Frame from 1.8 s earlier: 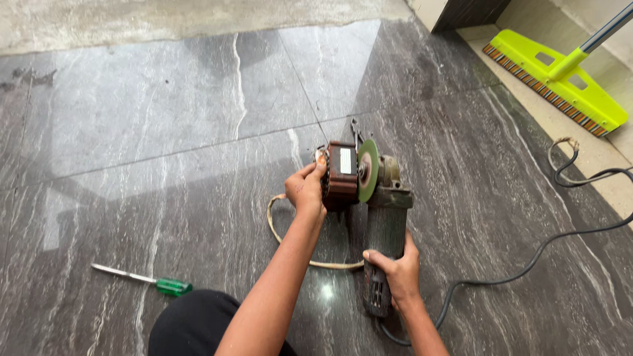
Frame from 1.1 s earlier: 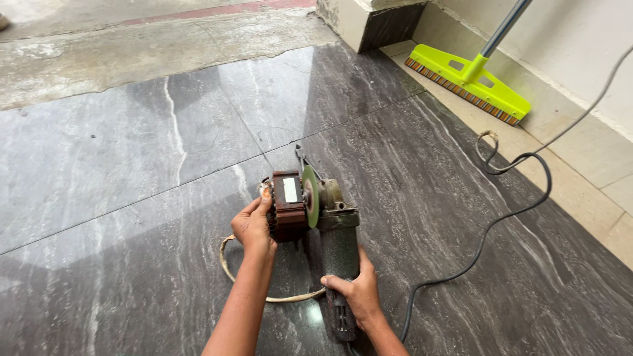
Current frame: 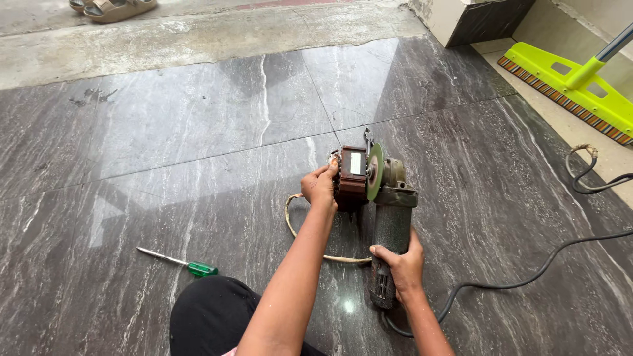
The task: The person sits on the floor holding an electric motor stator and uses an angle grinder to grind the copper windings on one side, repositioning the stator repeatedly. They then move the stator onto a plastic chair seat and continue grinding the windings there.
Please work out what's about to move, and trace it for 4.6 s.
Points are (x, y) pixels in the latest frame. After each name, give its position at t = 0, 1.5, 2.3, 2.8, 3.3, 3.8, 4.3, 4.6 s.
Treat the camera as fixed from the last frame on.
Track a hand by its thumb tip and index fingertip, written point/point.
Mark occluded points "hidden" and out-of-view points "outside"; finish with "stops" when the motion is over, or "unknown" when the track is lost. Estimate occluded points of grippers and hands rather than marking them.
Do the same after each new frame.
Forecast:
brown motor stator with copper windings: (352, 176) (365, 177) (361, 170) (358, 173) (360, 177) (364, 177) stops
angle grinder with green disc: (393, 222) (402, 225) (398, 215) (394, 213) (398, 215) (421, 228) (413, 242) (414, 248)
left hand: (336, 159)/(334, 161) (349, 160)/(344, 162) (346, 157)/(340, 157) (343, 155)/(338, 158) (346, 157)/(341, 160) (351, 165)/(354, 168) (353, 168)/(349, 170) (354, 169)/(350, 173)
right hand: (375, 248)/(389, 226) (385, 249)/(399, 229) (380, 240)/(394, 223) (376, 236)/(391, 223) (377, 235)/(393, 220) (397, 252)/(416, 232) (392, 268)/(410, 247) (395, 275)/(410, 251)

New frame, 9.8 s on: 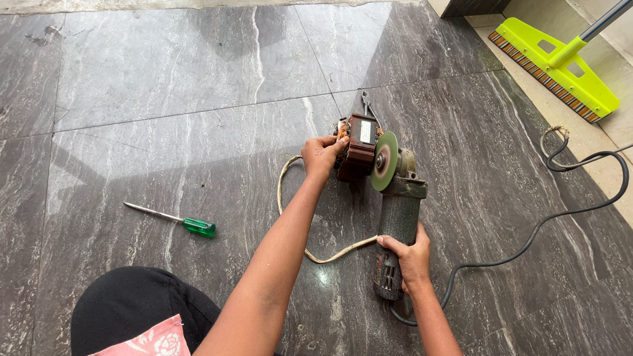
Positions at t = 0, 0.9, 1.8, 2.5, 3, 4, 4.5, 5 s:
angle grinder with green disc: (400, 215) (399, 214) (410, 219) (441, 229) (442, 233) (438, 237) (440, 248) (438, 254)
left hand: (346, 141)/(341, 138) (346, 140)/(341, 139) (347, 136)/(339, 135) outside outside/(323, 337) (321, 139)/(330, 143) (345, 160)/(338, 172) (332, 162)/(333, 172)
right hand: (382, 239)/(394, 223) (381, 239)/(393, 223) (392, 248)/(405, 227) (419, 252)/(437, 229) (419, 256)/(435, 234) (414, 256)/(429, 240) (414, 266)/(433, 256) (413, 269)/(427, 256)

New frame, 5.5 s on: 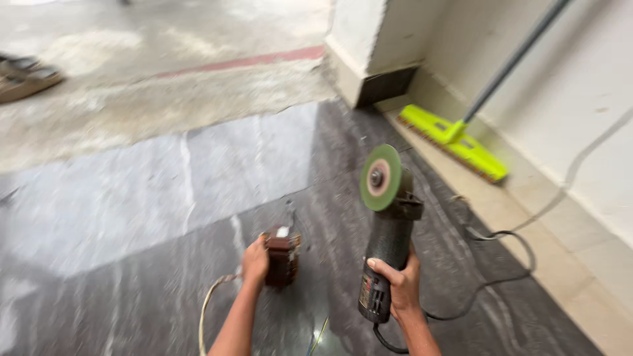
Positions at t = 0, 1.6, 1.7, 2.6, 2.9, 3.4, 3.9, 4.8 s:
brown motor stator with copper windings: (281, 257) (219, 265) (231, 261) (251, 251) stops
angle grinder with green disc: (390, 236) (468, 207) (424, 222) (357, 226) (355, 210) (367, 198) (380, 213) (415, 217)
left hand: (260, 230)/(265, 238) (201, 257)/(217, 267) (224, 243)/(238, 255) unknown
right hand: (372, 261)/(385, 235) (451, 239)/(457, 220) (409, 247)/(417, 226) (345, 243)/(346, 224) (351, 237)/(350, 213) (359, 225)/(359, 195) (372, 239)/(372, 210) (403, 244)/(402, 216)

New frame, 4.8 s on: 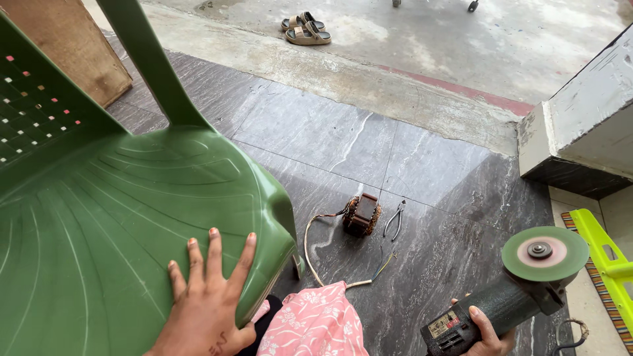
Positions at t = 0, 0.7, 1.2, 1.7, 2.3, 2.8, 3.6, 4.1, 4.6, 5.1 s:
brown motor stator with copper windings: (362, 215) (362, 215) (362, 215) (370, 226) (374, 185) (115, 56) (225, 98) (223, 97) (212, 92) (209, 90)
angle grinder with green disc: (505, 302) (503, 297) (533, 323) (538, 346) (568, 322) (507, 188) (431, 177) (331, 130) (308, 132) (303, 122)
green plastic armchair: (114, 242) (195, 130) stops
left hand: (248, 328)/(252, 233) (332, 232)/(356, 208) (376, 196)/(355, 198) (370, 212)/(355, 228) (362, 159)/(375, 182) (69, 8)/(105, 27) (218, 89)/(225, 107) (220, 110)/(232, 124) (213, 125)/(214, 125) (216, 121)/(214, 126)
right hand: (476, 309)/(495, 293) (476, 304)/(495, 291) (462, 304)/(471, 294) (479, 330)/(485, 320) (511, 317)/(504, 292) (472, 218)/(485, 188) (405, 207)/(427, 176) (313, 155)/(329, 133) (298, 163)/(309, 135) (291, 152)/(304, 128)

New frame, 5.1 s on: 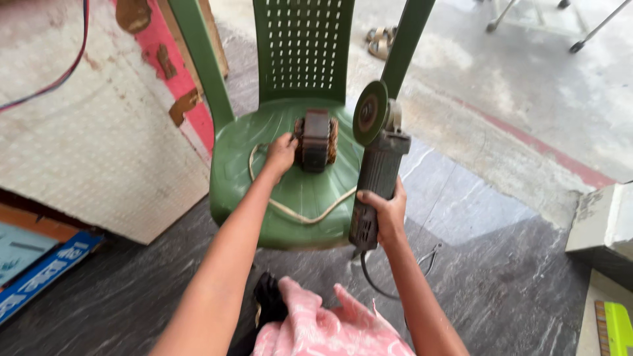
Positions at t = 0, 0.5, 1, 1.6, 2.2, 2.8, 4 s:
angle grinder with green disc: (378, 170) (367, 181) stops
left hand: (300, 137)/(297, 140) (299, 144)/(298, 145) (303, 147)/(300, 145) (305, 146)/(304, 145) (306, 146)/(305, 145) stops
right hand: (362, 194)/(376, 173) (353, 204)/(367, 184) (352, 201)/(366, 180) stops

